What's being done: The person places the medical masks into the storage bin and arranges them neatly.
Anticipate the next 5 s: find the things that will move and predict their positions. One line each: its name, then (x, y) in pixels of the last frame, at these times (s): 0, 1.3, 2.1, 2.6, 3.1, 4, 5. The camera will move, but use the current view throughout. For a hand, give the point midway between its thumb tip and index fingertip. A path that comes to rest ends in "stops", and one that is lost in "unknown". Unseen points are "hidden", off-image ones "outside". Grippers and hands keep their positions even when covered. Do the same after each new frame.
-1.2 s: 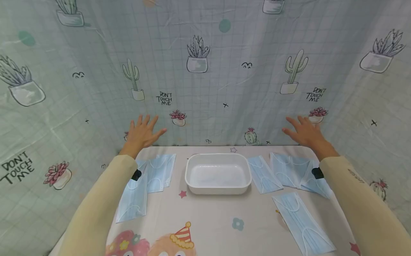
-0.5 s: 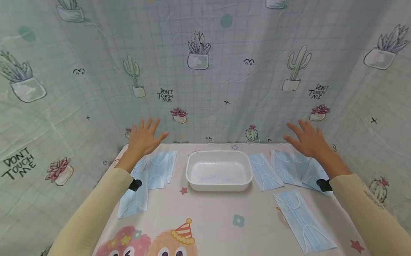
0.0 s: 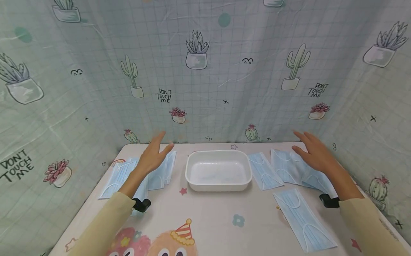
light blue medical mask: (319, 178) (320, 176) (319, 175) (318, 174) (318, 172) (318, 163) (290, 149)
left hand: (167, 137) (188, 161) (188, 161) (188, 159) stops
right hand: (293, 140) (333, 171) (331, 173) (329, 174) (328, 167) (322, 152) (289, 140)

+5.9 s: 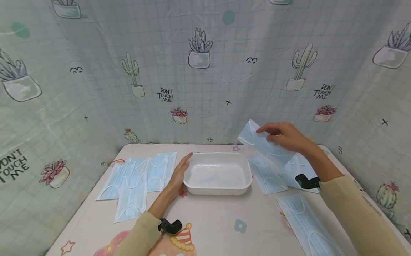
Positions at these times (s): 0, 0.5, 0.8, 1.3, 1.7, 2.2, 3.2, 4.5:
light blue medical mask: (266, 145) (245, 144) (234, 152) (221, 165) (218, 171) (217, 174) stops
right hand: (261, 135) (240, 136) (228, 142) (214, 156) (210, 163) (209, 166) (211, 166) (213, 167)

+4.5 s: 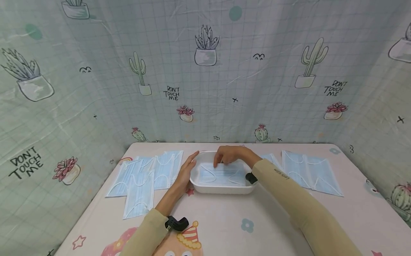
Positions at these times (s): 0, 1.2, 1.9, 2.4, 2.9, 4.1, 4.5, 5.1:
right hand: (220, 166) (217, 163) (232, 151) (262, 147) (294, 147) (331, 163) (335, 168) (336, 172)

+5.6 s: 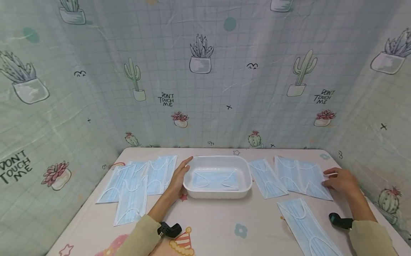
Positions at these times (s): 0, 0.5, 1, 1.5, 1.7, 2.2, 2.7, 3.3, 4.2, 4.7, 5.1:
light blue medical mask: (313, 180) (315, 180) (318, 180) (318, 179) (319, 179) (318, 177) (318, 177) (319, 176) (324, 170) (322, 166) (319, 165)
right hand: (327, 180) (327, 180) (328, 178) (324, 176) (322, 175) (321, 175) (321, 174) (318, 174) (321, 164) (319, 161) (317, 160)

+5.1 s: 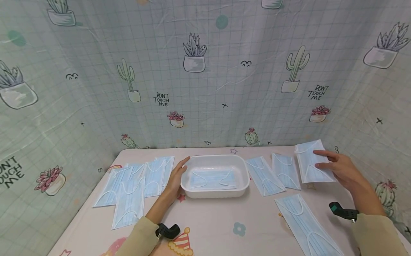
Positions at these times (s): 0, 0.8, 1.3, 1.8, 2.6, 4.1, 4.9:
light blue medical mask: (314, 162) (310, 161) (307, 160) (304, 159) (299, 157) (267, 150) (250, 151)
right hand: (313, 156) (307, 156) (305, 155) (302, 155) (297, 154) (266, 146) (248, 148)

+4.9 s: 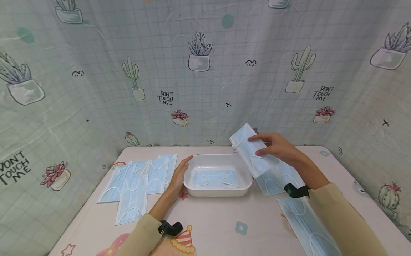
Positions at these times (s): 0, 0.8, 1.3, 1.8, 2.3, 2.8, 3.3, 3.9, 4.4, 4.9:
light blue medical mask: (254, 151) (236, 157) (228, 161) (221, 165) (219, 171) (216, 176) stops
right hand: (251, 148) (233, 154) (227, 158) (222, 162) (217, 167) (214, 173) (216, 175) (214, 170) stops

